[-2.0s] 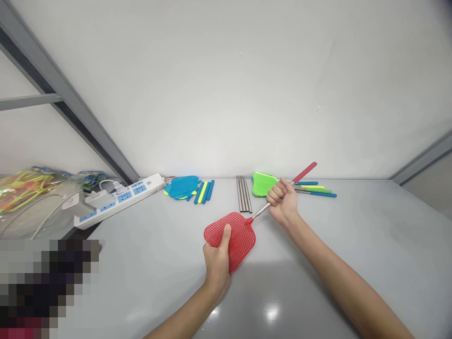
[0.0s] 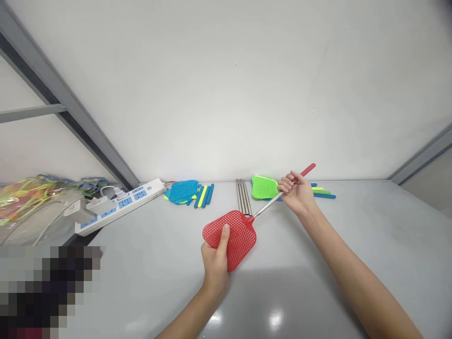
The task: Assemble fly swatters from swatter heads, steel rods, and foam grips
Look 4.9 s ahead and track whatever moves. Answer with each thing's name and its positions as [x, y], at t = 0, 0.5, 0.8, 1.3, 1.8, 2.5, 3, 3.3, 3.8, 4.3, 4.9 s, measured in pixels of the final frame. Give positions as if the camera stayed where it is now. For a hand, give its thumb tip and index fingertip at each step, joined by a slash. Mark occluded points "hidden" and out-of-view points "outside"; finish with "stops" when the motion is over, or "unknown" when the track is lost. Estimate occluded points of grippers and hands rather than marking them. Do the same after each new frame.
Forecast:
left hand: [229, 228]/[232, 230] [234, 235]/[238, 238] [233, 233]/[237, 236] [232, 231]/[235, 234] [229, 226]/[232, 224] [228, 226]/[231, 224] [229, 226]/[230, 224] [230, 226]/[233, 222] [230, 226]/[233, 223] [231, 225]/[234, 222] [231, 228]/[234, 227]
right hand: [291, 171]/[296, 180] [299, 170]/[307, 185] [299, 172]/[307, 185] [300, 172]/[308, 186] [301, 175]/[309, 188] [300, 172]/[308, 186] [302, 169]/[308, 185] [287, 176]/[292, 192] [286, 177]/[292, 192] [304, 165]/[309, 176] [302, 169]/[306, 184]

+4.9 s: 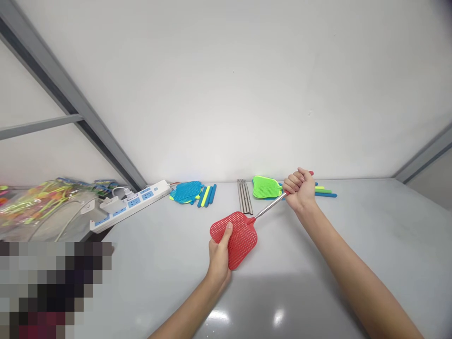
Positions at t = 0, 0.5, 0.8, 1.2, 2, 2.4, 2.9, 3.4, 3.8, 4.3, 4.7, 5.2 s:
right hand: [299, 168]/[304, 182] [292, 171]/[297, 185] [292, 172]/[296, 186] [288, 174]/[293, 188] [304, 159]/[298, 165] [303, 177]/[306, 178] [297, 172]/[289, 170] [306, 170]/[308, 179] [307, 173]/[307, 183] stops

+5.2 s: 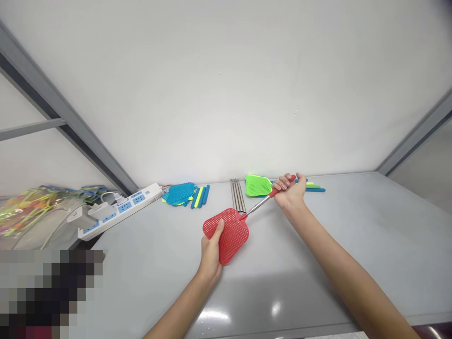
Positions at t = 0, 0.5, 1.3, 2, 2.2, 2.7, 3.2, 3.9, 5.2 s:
red fly swatter: [243, 217] [252, 206] [259, 205] [264, 207] [266, 208] [264, 207] [264, 207] [264, 211] [237, 212]
left hand: [223, 222]/[227, 220] [227, 223]/[234, 219] [232, 224]/[232, 239] [240, 232]/[233, 248] [240, 232]/[234, 248] [239, 232]/[233, 247] [239, 232]/[232, 248] [240, 234]/[238, 249] [210, 218]/[215, 222]
right hand: [296, 173]/[292, 180] [307, 172]/[307, 177] [312, 171]/[314, 174] [315, 166]/[315, 169] [314, 168]/[315, 171] [313, 168]/[315, 171] [312, 169]/[311, 172] [313, 165]/[313, 171] [292, 190]/[290, 195]

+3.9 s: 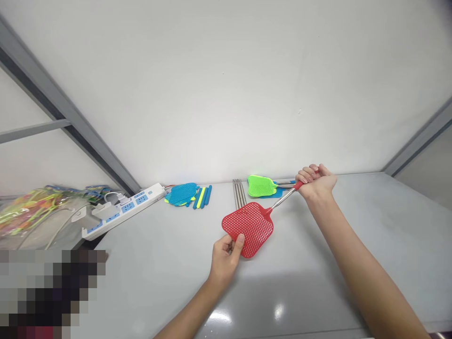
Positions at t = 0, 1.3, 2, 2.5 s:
red fly swatter: [268, 212] [240, 213] [240, 215] [244, 215]
left hand: [244, 236]/[241, 251] [213, 219]/[218, 222] [213, 221]/[216, 223] [218, 220]/[220, 225]
right hand: [319, 165]/[319, 171] [296, 190]/[294, 196] [277, 200]/[269, 204] [266, 208]/[264, 214]

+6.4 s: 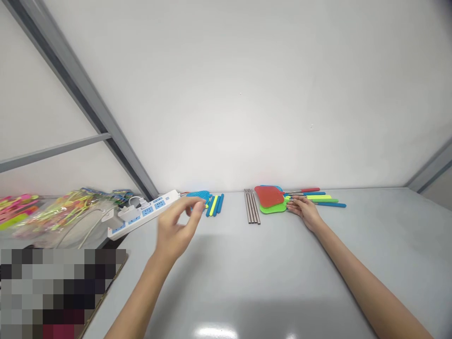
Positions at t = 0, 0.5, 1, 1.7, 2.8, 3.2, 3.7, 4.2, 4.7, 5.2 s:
blue swatter head: [198, 196] [198, 198] [198, 201] [194, 200] [239, 252] [241, 253] [245, 251] [234, 267] [228, 267] [228, 267]
left hand: [195, 209]/[196, 201] [197, 210]/[200, 202] [195, 212]/[200, 204] [191, 209]/[193, 198] [238, 267]/[243, 249] [247, 271]/[248, 238] [257, 262]/[262, 241] [256, 259]/[250, 247] [251, 252]/[244, 247] [251, 252]/[248, 249]
right hand: [294, 200]/[294, 198] [295, 199]/[293, 197] [297, 199]/[293, 197] [298, 199]/[295, 197] [273, 212]/[269, 212] [266, 217]/[260, 214] [266, 216]/[262, 212] [268, 218]/[263, 214] [269, 218]/[264, 212] [271, 214]/[270, 209]

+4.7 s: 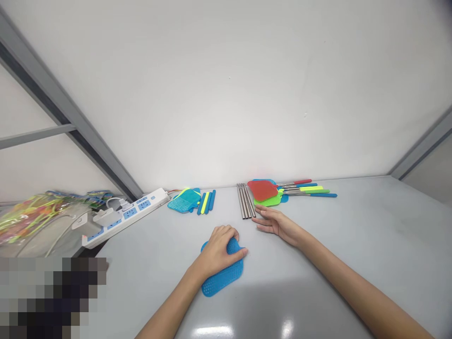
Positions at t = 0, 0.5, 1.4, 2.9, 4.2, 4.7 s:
blue swatter head: [222, 267] [222, 267] [223, 267] [215, 259] [218, 264] [218, 264]
steel rod: [251, 201] [253, 201] [269, 221] [258, 237] [259, 231] [259, 232]
left hand: [246, 250]/[239, 244] [246, 249]/[243, 247] [246, 250]/[244, 246] [236, 240]/[238, 244] stops
right hand: [263, 213]/[258, 206] [266, 209]/[264, 203] [296, 232]/[284, 226] [276, 233]/[275, 236] [278, 222]/[283, 234] [278, 224]/[282, 235]

